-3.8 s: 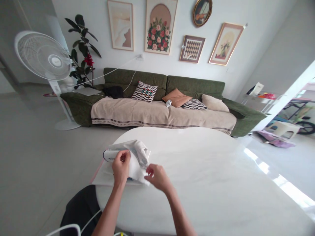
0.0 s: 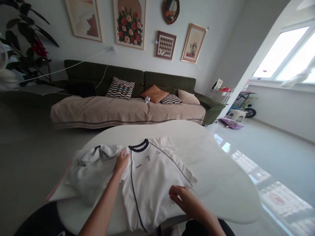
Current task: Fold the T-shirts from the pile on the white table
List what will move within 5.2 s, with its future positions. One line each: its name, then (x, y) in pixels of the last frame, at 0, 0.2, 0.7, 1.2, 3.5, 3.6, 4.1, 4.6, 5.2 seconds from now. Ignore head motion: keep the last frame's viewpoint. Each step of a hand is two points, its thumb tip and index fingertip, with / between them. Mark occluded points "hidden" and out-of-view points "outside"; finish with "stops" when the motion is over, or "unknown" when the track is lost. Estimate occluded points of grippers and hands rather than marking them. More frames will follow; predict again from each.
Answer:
white jersey with navy trim and number 7: (163, 171) (155, 182) (159, 180) (159, 155) (175, 116) (170, 124) (164, 165) (165, 172) (165, 172)
right hand: (172, 194)/(170, 197) (186, 181)/(186, 173) (201, 181)/(200, 182) (197, 134)/(196, 134) unknown

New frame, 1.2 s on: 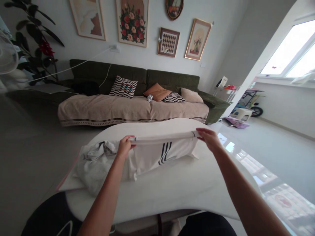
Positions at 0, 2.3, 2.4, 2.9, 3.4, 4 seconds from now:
white jersey with navy trim and number 7: (160, 152) (176, 113) (172, 121) (165, 162) (167, 168) (167, 168)

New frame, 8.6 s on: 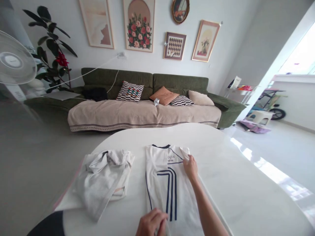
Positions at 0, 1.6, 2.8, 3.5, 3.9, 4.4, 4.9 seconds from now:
white jersey with navy trim and number 7: (170, 186) (170, 195) (167, 189) (167, 189) (167, 189) (168, 190) (166, 182)
left hand: (164, 217)/(170, 217) (163, 157)/(161, 151) (180, 163)/(175, 152) outside/(167, 232) outside (153, 185)/(158, 181) (150, 163)/(150, 157)
right hand: (184, 161)/(187, 155) (190, 230)/(186, 221) unknown

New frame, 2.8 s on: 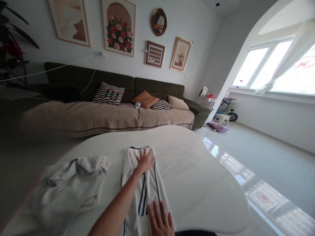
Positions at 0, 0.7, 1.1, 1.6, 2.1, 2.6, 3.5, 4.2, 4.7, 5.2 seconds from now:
white jersey with navy trim and number 7: (145, 187) (145, 187) (145, 187) (144, 190) (142, 184) (137, 184) (139, 185) (139, 185) (139, 185) (137, 190)
left hand: (155, 163)/(151, 153) outside/(139, 230) outside (125, 186)/(131, 182) (126, 166)/(127, 160) (123, 169)/(121, 165) (134, 176)/(133, 165) unknown

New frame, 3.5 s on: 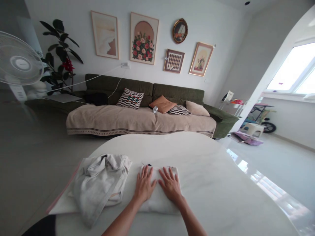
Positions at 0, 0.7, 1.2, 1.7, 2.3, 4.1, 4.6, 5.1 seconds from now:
white jersey with navy trim and number 7: (158, 190) (158, 190) (158, 190) (159, 196) (164, 195) (176, 183) (201, 156) (198, 155)
right hand: (161, 180)/(162, 170) (167, 177)/(170, 168) (167, 177)/(169, 168) (171, 170)/(173, 168) (184, 188)/(175, 180) (161, 200)/(166, 188) (196, 164)/(197, 159) (150, 170)/(151, 166)

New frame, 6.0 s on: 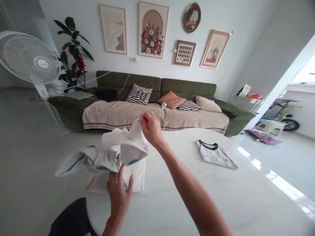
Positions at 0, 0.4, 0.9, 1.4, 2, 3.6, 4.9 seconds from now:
white T-shirt with cartoon print: (129, 144) (160, 151) (230, 177) (214, 166) (186, 188) (206, 150) (187, 191)
light grey garment with dark trim: (91, 160) (101, 174) (114, 169) stops
left hand: (132, 176)/(124, 165) (133, 176)/(129, 167) (188, 198)/(180, 172) (167, 167)/(166, 167) (171, 200)/(170, 181) (164, 146)/(164, 140) (176, 200)/(175, 186)
right hand: (139, 121)/(138, 123) (188, 105)/(186, 106) (222, 122)/(224, 126) outside/(314, 114) (212, 188)/(210, 179) (269, 162)/(262, 156) (213, 171)/(216, 173)

